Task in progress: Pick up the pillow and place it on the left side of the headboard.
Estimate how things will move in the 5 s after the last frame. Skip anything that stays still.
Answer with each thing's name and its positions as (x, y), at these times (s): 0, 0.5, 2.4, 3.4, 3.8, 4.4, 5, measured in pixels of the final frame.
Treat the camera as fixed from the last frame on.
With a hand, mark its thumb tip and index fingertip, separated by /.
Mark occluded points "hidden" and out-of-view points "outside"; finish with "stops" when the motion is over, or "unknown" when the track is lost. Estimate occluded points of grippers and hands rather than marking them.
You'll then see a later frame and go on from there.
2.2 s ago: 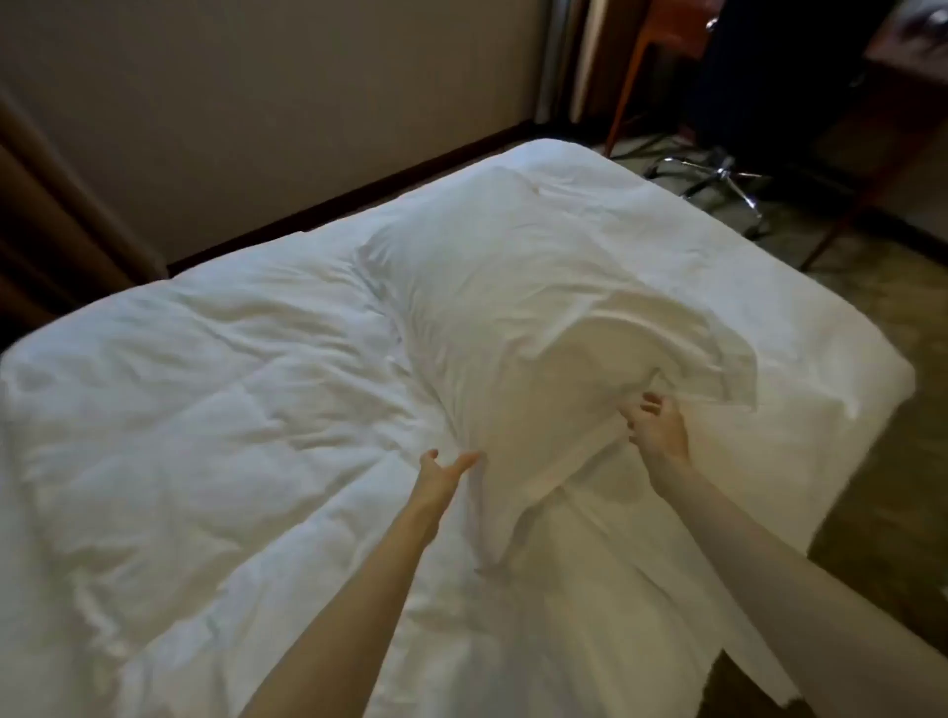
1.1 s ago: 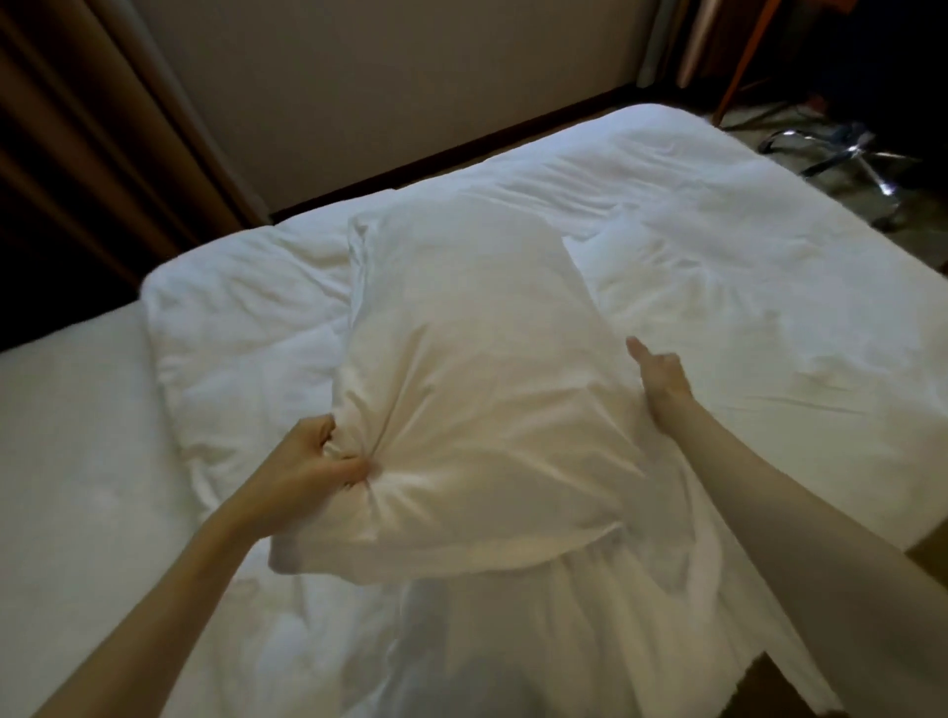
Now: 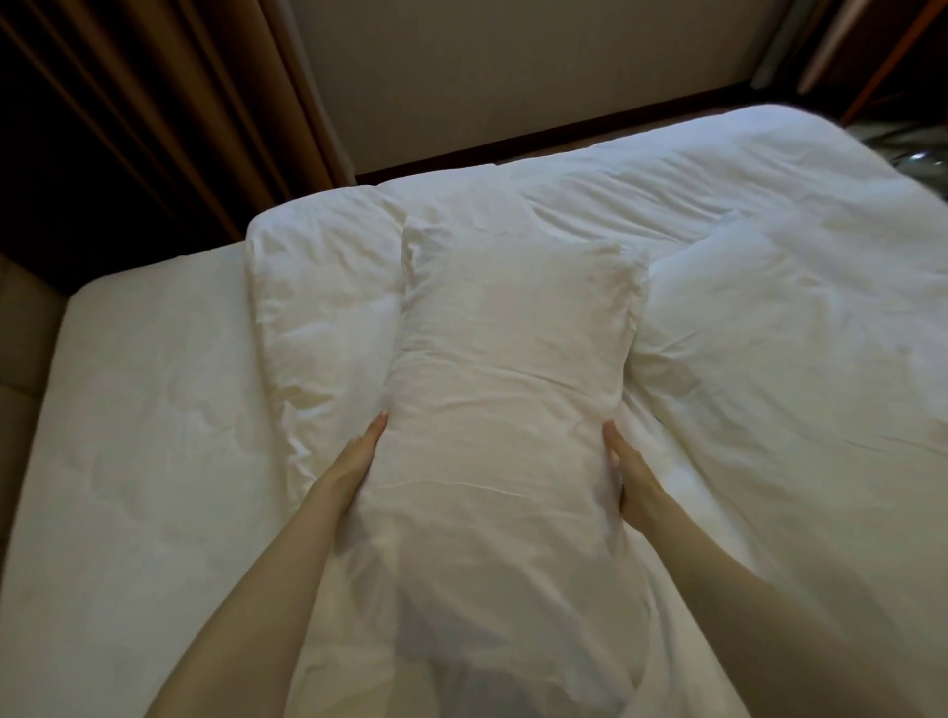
plump white pillow: (496, 437) (502, 431) outside (23, 326) (0, 346) (11, 344) outside
left hand: (385, 409)/(384, 435) (394, 367)/(386, 407) outside outside outside outside outside
right hand: (603, 416)/(599, 444) (611, 387)/(575, 395) (31, 237)/(58, 247) (96, 295)/(126, 292) (85, 278)/(107, 265) (129, 361)/(135, 371) (64, 368)/(86, 377)

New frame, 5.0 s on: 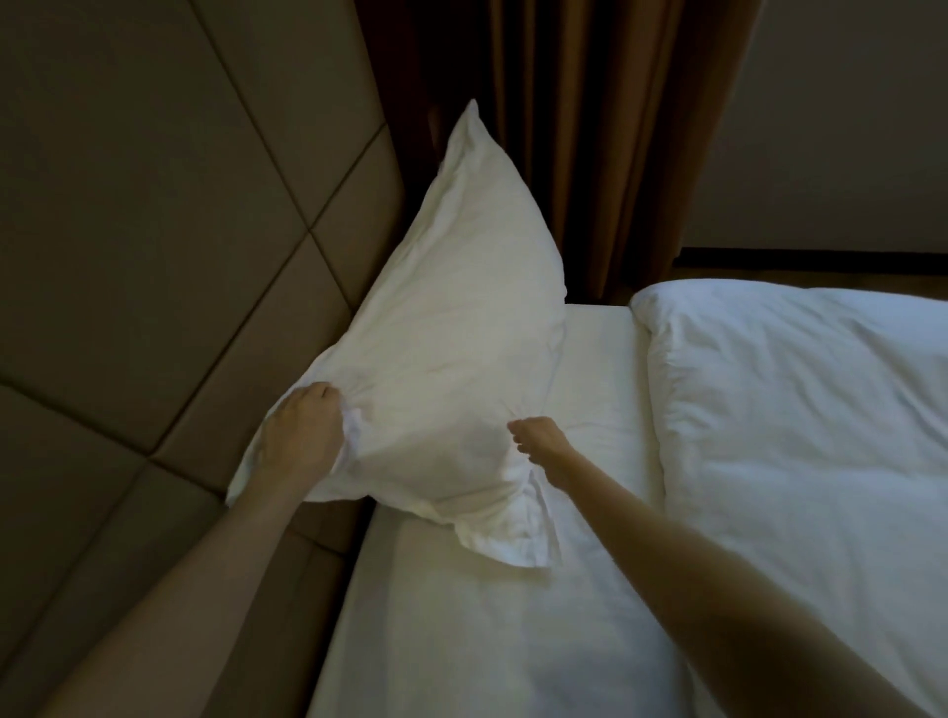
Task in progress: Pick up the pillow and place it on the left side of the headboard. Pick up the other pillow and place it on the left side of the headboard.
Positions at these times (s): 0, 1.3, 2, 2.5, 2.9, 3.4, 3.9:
plump white pillow: (437, 363) (467, 384) stops
left hand: (339, 414)/(329, 399) outside outside outside outside unknown
right hand: (510, 428)/(511, 438) outside unknown

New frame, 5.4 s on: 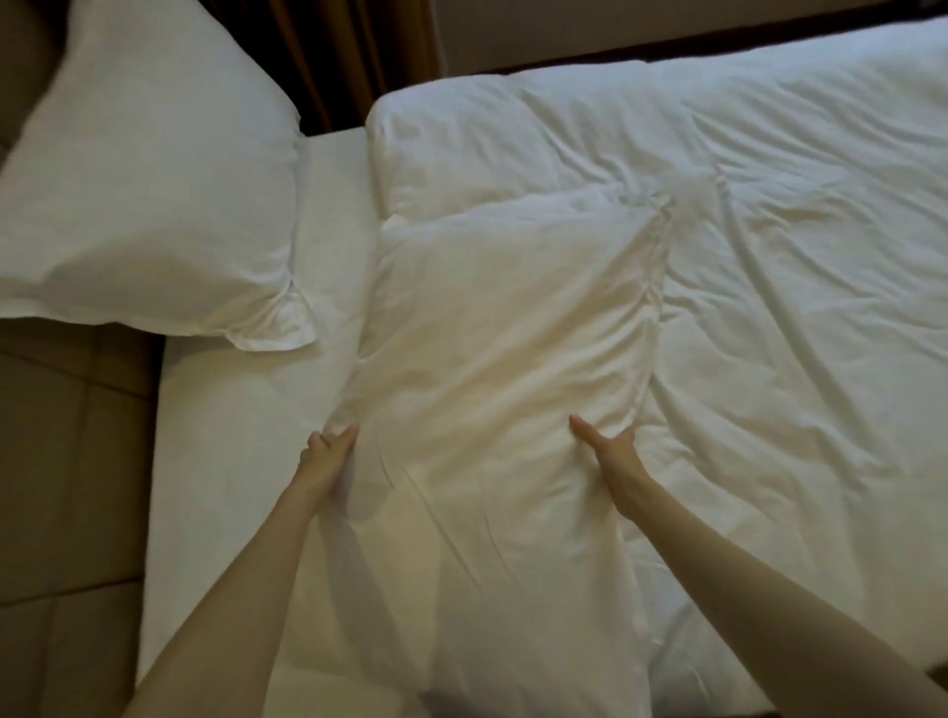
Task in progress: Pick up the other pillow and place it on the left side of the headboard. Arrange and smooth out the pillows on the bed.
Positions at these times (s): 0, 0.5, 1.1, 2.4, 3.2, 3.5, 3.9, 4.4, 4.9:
flatter white pillow: (489, 459) (481, 460) (466, 444) (138, 544) (76, 617) (87, 604) (41, 620) outside outside
left hand: (354, 426)/(325, 442) (364, 418)/(351, 447) (370, 378)/(362, 362) outside outside outside outside outside outside
right hand: (570, 412)/(616, 410) (557, 415)/(602, 418) (573, 391)/(596, 397) (280, 419)/(290, 417) (184, 512)/(195, 507) (230, 542)/(232, 548) (112, 547)/(202, 490) (104, 509)/(147, 466) outside

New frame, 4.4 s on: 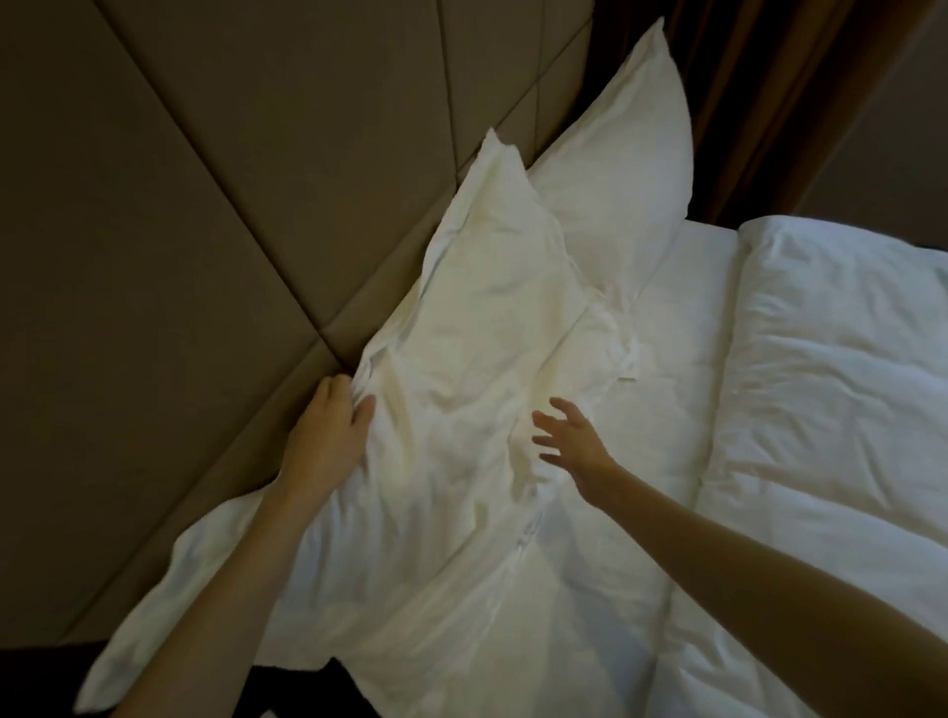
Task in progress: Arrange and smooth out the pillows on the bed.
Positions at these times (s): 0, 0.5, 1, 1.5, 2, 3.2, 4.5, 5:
flatter white pillow: (430, 452) (435, 458) (457, 441) (417, 438) (430, 422) (484, 347) (464, 425) (446, 409)
left hand: (371, 394)/(357, 409) (422, 418)/(400, 453) (403, 365)/(421, 398) (319, 359)/(324, 383) (396, 373)/(387, 339) (528, 201)/(517, 189) (430, 404)/(425, 353) (447, 391)/(434, 346)
right hand: (533, 416)/(546, 402) (475, 296)/(440, 256) (519, 220)/(513, 216) (464, 249)/(460, 260) (518, 331)/(529, 303) (561, 320)/(580, 311) (548, 397)/(564, 384) (545, 407)/(569, 403)

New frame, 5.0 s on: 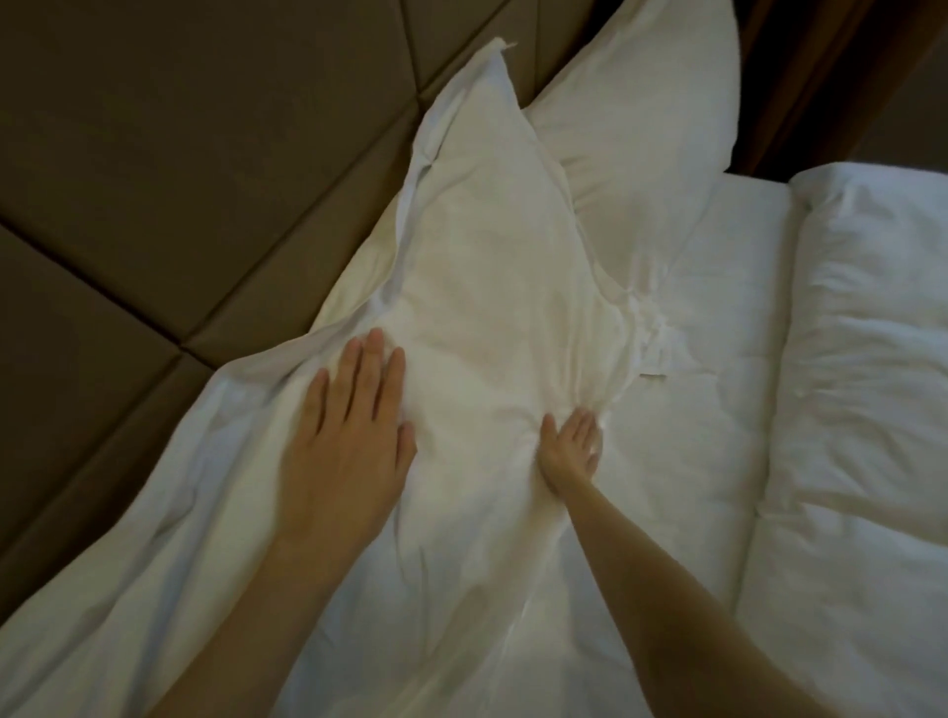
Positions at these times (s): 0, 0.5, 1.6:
flatter white pillow: (415, 429) (382, 460) (392, 477)
left hand: (402, 418)/(383, 351) (402, 535)/(410, 458) (190, 665)/(181, 583)
right hand: (549, 418)/(580, 410) (491, 477)/(520, 449) (446, 697)/(482, 633)

